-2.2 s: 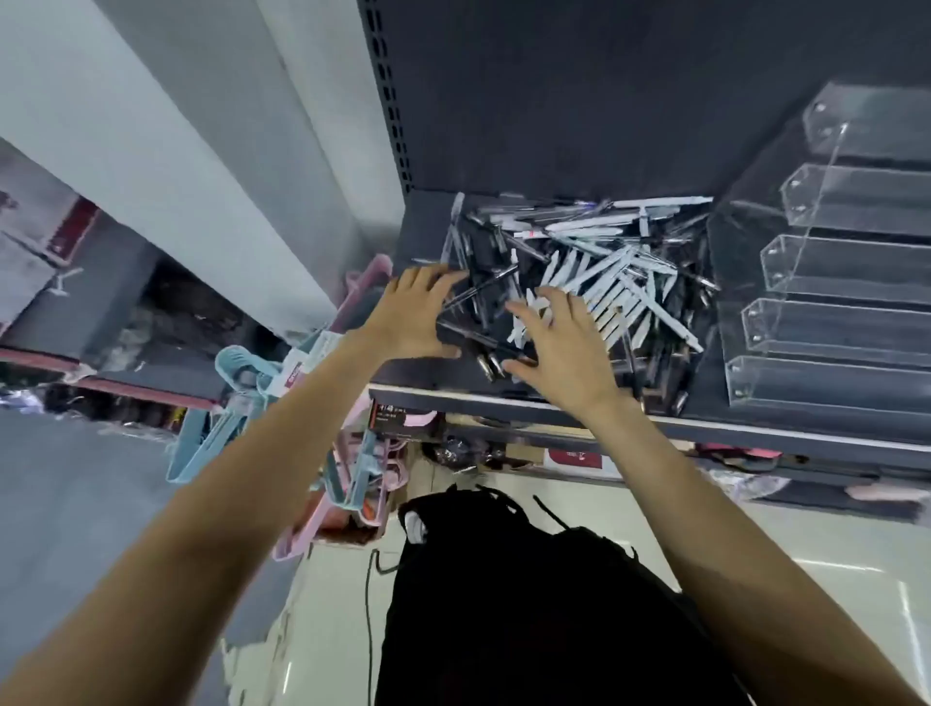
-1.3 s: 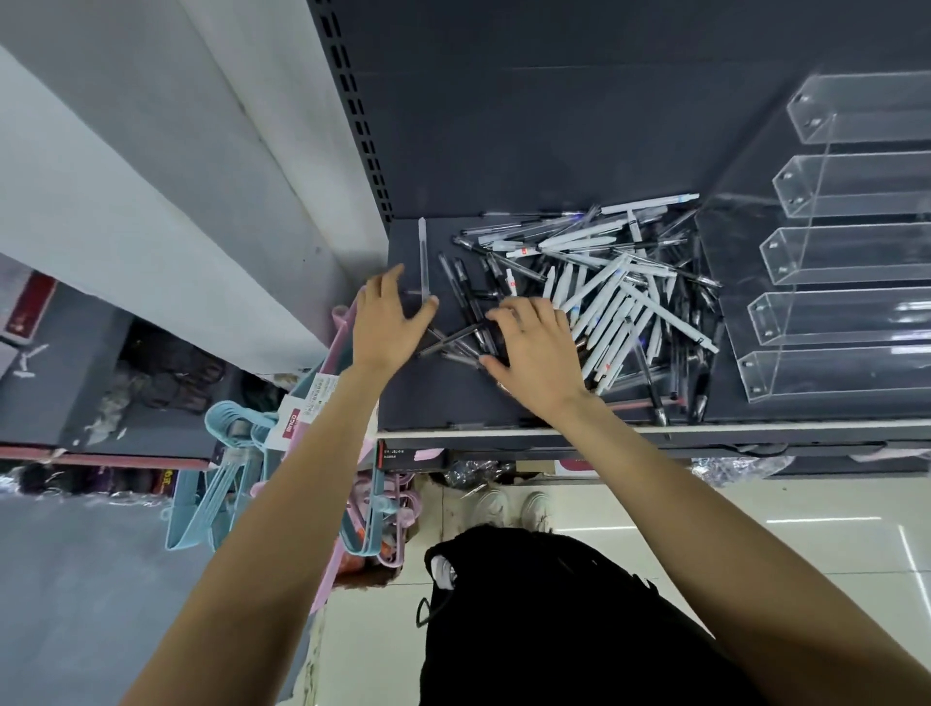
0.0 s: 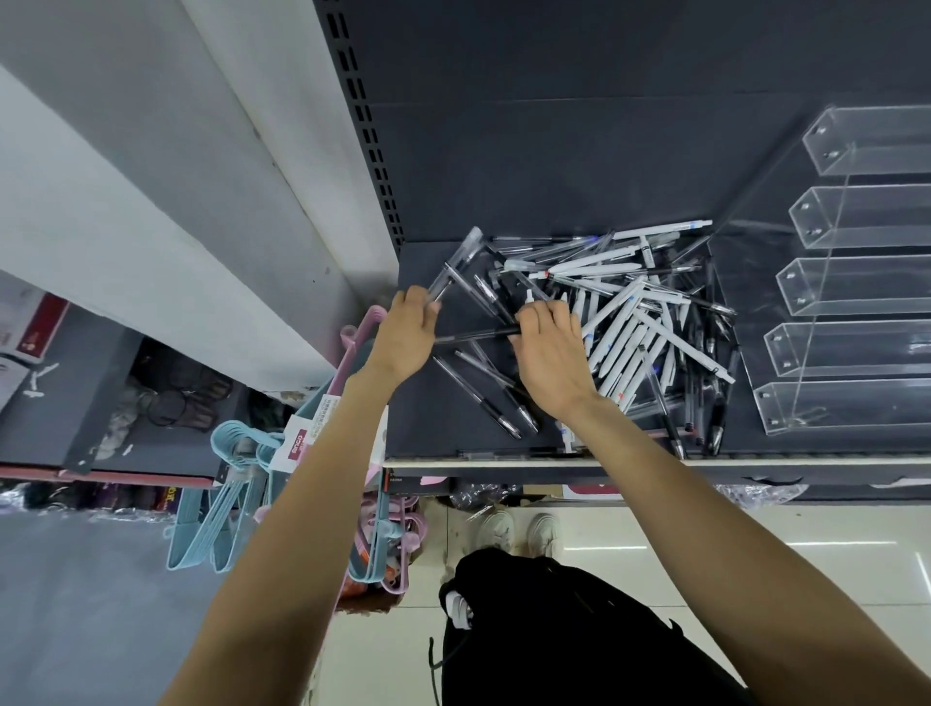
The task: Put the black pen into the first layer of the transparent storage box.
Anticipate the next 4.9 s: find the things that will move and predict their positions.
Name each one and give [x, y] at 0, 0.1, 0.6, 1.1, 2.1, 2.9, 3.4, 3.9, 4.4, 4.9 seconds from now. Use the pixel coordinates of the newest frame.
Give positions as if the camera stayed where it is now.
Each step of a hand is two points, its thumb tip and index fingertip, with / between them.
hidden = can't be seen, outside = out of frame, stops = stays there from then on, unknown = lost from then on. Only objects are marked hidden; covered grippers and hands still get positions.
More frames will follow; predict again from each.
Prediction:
bunch of black pens: [463, 298] [447, 280] [517, 263] [521, 308] [582, 360] [638, 373] [683, 359] [612, 371] [595, 363] [708, 299]
frosted gray pen: [449, 271] [433, 250] [506, 259] [499, 305] [565, 352] [675, 386] [683, 380] [617, 399] [607, 392] [719, 296]
left hand: [431, 298]/[430, 304] [424, 291]/[436, 298] [513, 317]/[527, 319] [497, 348]/[513, 341] [588, 366]/[609, 374] [665, 389]/[681, 368] [668, 350]/[692, 340] [618, 354]/[615, 327] [624, 353]/[616, 321] [738, 298]/[757, 291]
right hand: [519, 333]/[524, 322] [528, 322]/[530, 310] [524, 305]/[519, 317] [502, 345]/[500, 342] [575, 295]/[564, 314] [810, 240]/[815, 246] [748, 345]/[766, 343] [750, 334]/[714, 311] [679, 351]/[674, 330] [787, 322]/[794, 317]

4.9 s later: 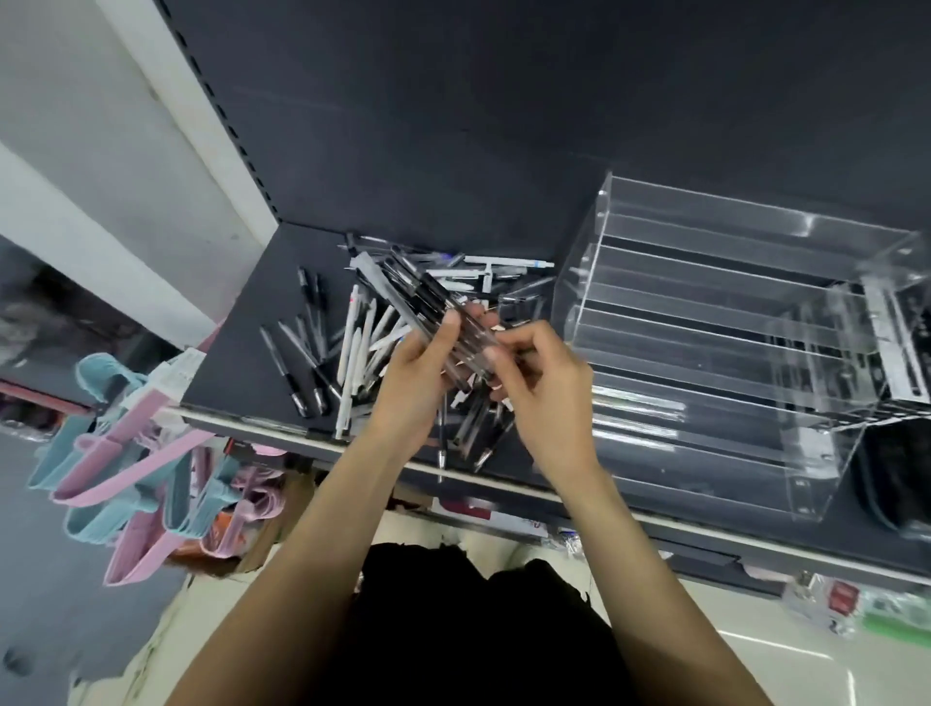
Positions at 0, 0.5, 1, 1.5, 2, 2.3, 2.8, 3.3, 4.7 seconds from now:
bunch of black pens: [436, 313] [616, 306] [603, 295] [614, 283] [594, 295] [597, 286] [625, 256] [614, 291] [708, 205]
frosted gray pen: [403, 303] [563, 289] [549, 293] [566, 282] [553, 284] [559, 286] [588, 258] [575, 283] [577, 279]
black pen with clear barrel: [448, 309] [697, 227] [670, 221] [677, 225] [685, 230] stops
black pen with clear barrel: hidden hidden hidden [609, 274] [702, 204] [665, 224] [680, 222] [697, 220] [697, 220]
black pen with clear barrel: hidden hidden hidden hidden hidden hidden [630, 246] [739, 198] [682, 210]
left hand: [454, 316]/[485, 316] [616, 296]/[642, 296] [596, 279]/[618, 255] [628, 267]/[646, 233] [603, 277]/[620, 249] [613, 267]/[619, 231] [657, 237]/[650, 198] [620, 265]/[646, 251] [586, 262]/[622, 248]
right hand: [489, 346]/[496, 343] [763, 259]/[760, 260] [744, 218]/[709, 224] [664, 294]/[657, 277] [764, 213]/[745, 206] [749, 218]/[699, 222] [665, 286]/[656, 267] [784, 202]/[768, 192] [766, 206]/[757, 206]

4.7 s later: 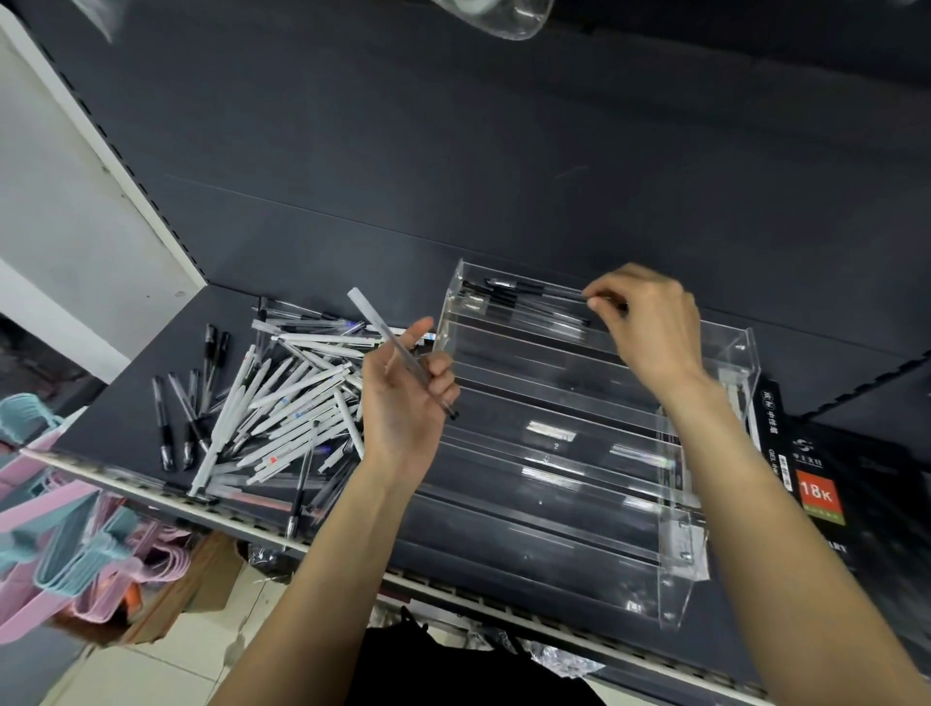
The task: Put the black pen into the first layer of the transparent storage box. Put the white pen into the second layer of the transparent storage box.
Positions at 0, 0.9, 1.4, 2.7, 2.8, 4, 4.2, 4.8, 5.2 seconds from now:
bunch of black pens: [535, 293] [510, 297] stops
frosted gray pen: [402, 352] [477, 334] [686, 324] [621, 354] [615, 357] hidden hidden hidden hidden
black pen with clear barrel: hidden [161, 413] [161, 413] [161, 413] [161, 413] [197, 408] [200, 405] [214, 382] [212, 396]
black pen with clear barrel: hidden [186, 406] [186, 406] [186, 406] [186, 406] [197, 406] [202, 403] [211, 380] [210, 387]
white pen with blue label: hidden hidden hidden hidden hidden [246, 408] [246, 401] [232, 393] [228, 393]
white pen: hidden hidden hidden hidden hidden [254, 384] [256, 379] [247, 341] [226, 331]
left hand: [402, 337]/[435, 326] [485, 337]/[491, 315] [583, 330]/[566, 306] [213, 422]/[236, 415] [180, 446]/[183, 438] [205, 412]/[193, 419] [207, 407]/[202, 409] [218, 378]/[240, 359] [220, 386]/[237, 366]
right hand: [592, 298]/[586, 296] [526, 341]/[525, 320] [737, 326]/[728, 323] [369, 452]/[342, 429] [324, 463]/[300, 439] [237, 407]/[260, 378] [240, 402]/[261, 372] [224, 364]/[246, 353] [210, 358]/[233, 349]

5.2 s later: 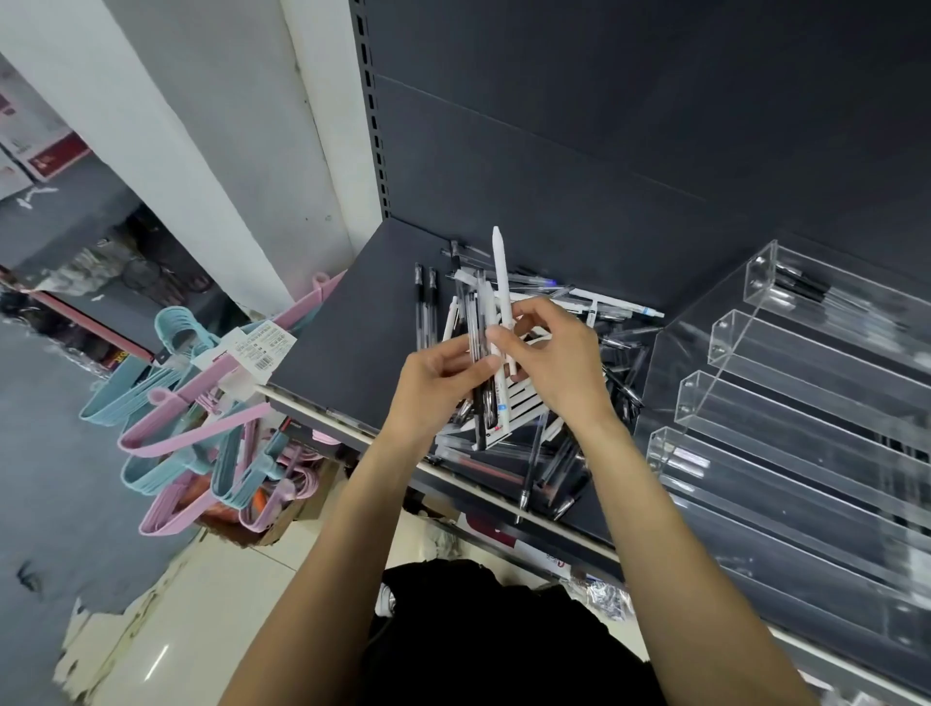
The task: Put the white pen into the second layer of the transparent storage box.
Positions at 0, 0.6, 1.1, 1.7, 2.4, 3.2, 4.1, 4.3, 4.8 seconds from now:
black pen with clear barrel: [477, 364] [463, 349] [462, 355] [468, 361] [505, 302] [517, 314] [727, 384] [816, 416] outside
black pen with clear barrel: [486, 357] [469, 349] [469, 366] [473, 368] [512, 304] [513, 318] [709, 382] [795, 416] [837, 415]
white pen with blue label: [499, 364] [476, 334] [465, 336] [502, 379] [505, 384] [504, 335] [696, 406] [782, 437] [819, 429]
white pen: [503, 296] [468, 314] [462, 326] [491, 373] [490, 385] [498, 341] [694, 388] [777, 421] [816, 413]
left hand: [497, 357]/[501, 334] [473, 339]/[480, 325] [472, 331]/[478, 309] [495, 358]/[518, 341] [510, 375]/[518, 374] [509, 329]/[519, 317] [723, 401]/[721, 386] [798, 432]/[819, 424] [843, 408]/[848, 397]
right hand: [487, 324]/[503, 316] [491, 349]/[477, 318] [490, 350]/[503, 337] [448, 315]/[436, 304] [518, 244]/[518, 250] [560, 351]/[560, 342] [772, 444]/[777, 438] [843, 477]/[855, 472] outside

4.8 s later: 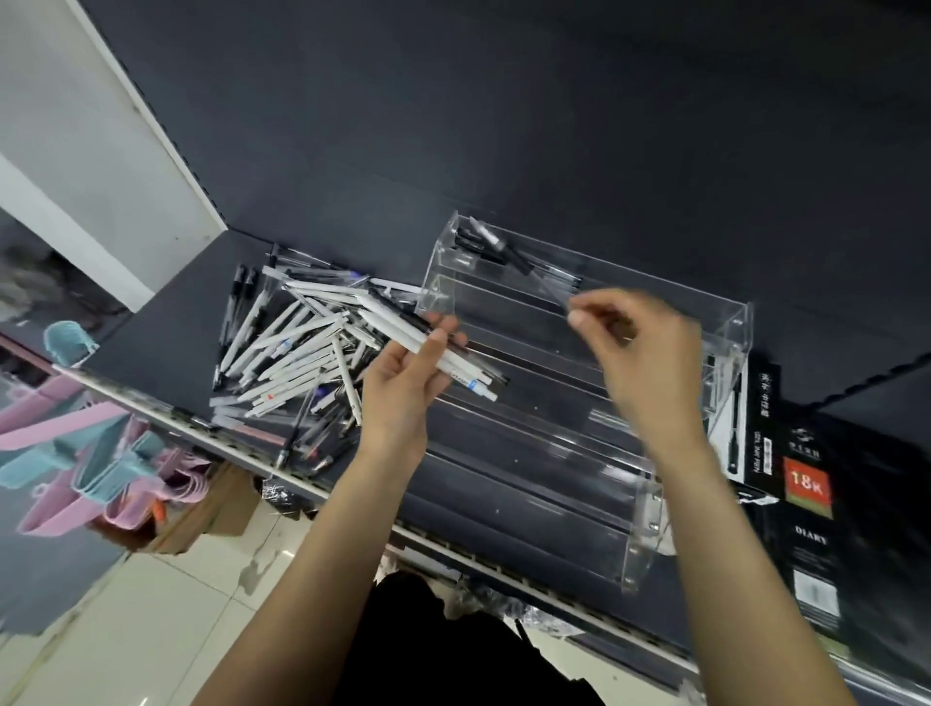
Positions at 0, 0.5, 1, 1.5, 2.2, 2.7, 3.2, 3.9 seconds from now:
black pen with clear barrel: [524, 265] [510, 247] [506, 248] [498, 249] [515, 252] stops
black pen with clear barrel: [436, 339] [416, 321] [416, 306] [415, 301] [410, 286] [518, 248] [507, 251] [513, 262]
white pen with blue label: [429, 354] [406, 338] [408, 326] [406, 321] [415, 315] [420, 319] [416, 318] [435, 319]
white pen: [423, 339] [397, 320] [399, 306] [397, 300] [405, 293] [410, 296] [407, 299] [415, 289]
left hand: [446, 334]/[455, 326] [417, 316]/[412, 308] [420, 302]/[413, 292] [415, 295]/[411, 288] [420, 291]/[422, 277] [426, 298]/[424, 271] [422, 299]/[420, 276] [440, 295]/[440, 269]
right hand: [570, 312]/[569, 300] [549, 257]/[546, 254] [530, 254]/[521, 243] [505, 241]/[500, 230] [433, 287]/[442, 277] [551, 256]/[549, 249] [524, 255]/[535, 248] [440, 322]/[446, 307]

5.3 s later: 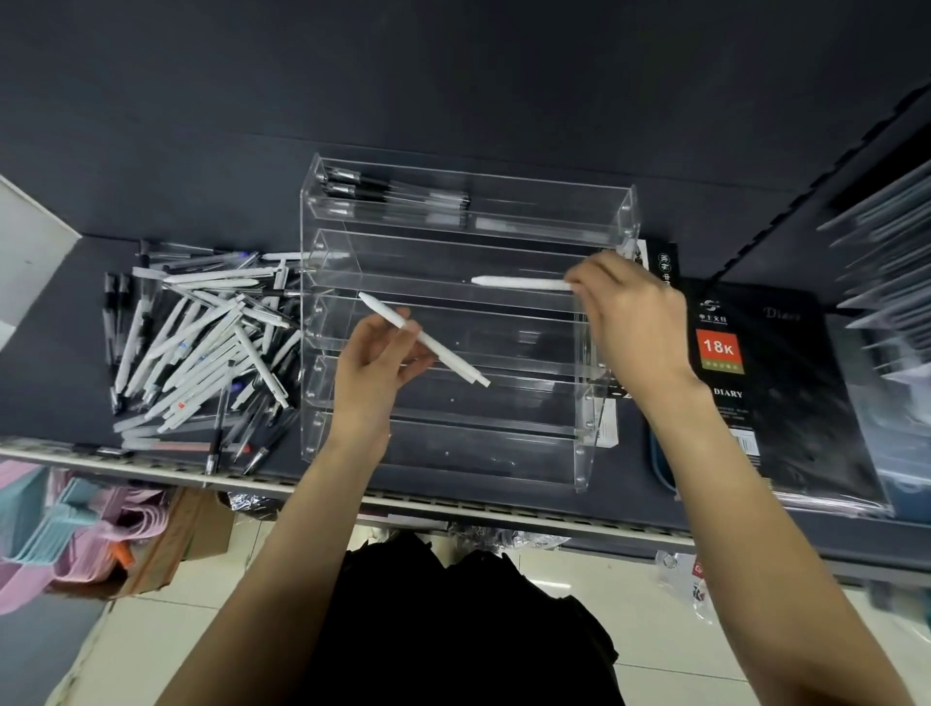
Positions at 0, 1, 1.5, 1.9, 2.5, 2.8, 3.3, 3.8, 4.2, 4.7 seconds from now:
white pen with blue label: [527, 284] [535, 301] stops
white pen: [423, 339] [526, 261] [537, 293] [537, 291] [547, 288] stops
bunch of white pens: [204, 371] [204, 371] [204, 371] [204, 371] [204, 371] [204, 371] [227, 352] [243, 366] [231, 361] [170, 356]
left hand: [413, 325]/[415, 318] [457, 251]/[446, 231] [491, 273]/[493, 270] [496, 279]/[496, 263] [137, 405]/[144, 382] [182, 399]/[177, 371] [222, 384]/[207, 356] [224, 365]/[214, 354] [223, 367]/[219, 369] [172, 377]/[195, 356]
right hand: [588, 282]/[576, 283] [567, 259]/[561, 247] [586, 270]/[555, 275] [601, 281]/[558, 263] [241, 389]/[222, 370] [237, 380]/[247, 355] [254, 369]/[273, 343] [252, 366]/[273, 344] [233, 356]/[257, 336] [162, 341]/[170, 335]

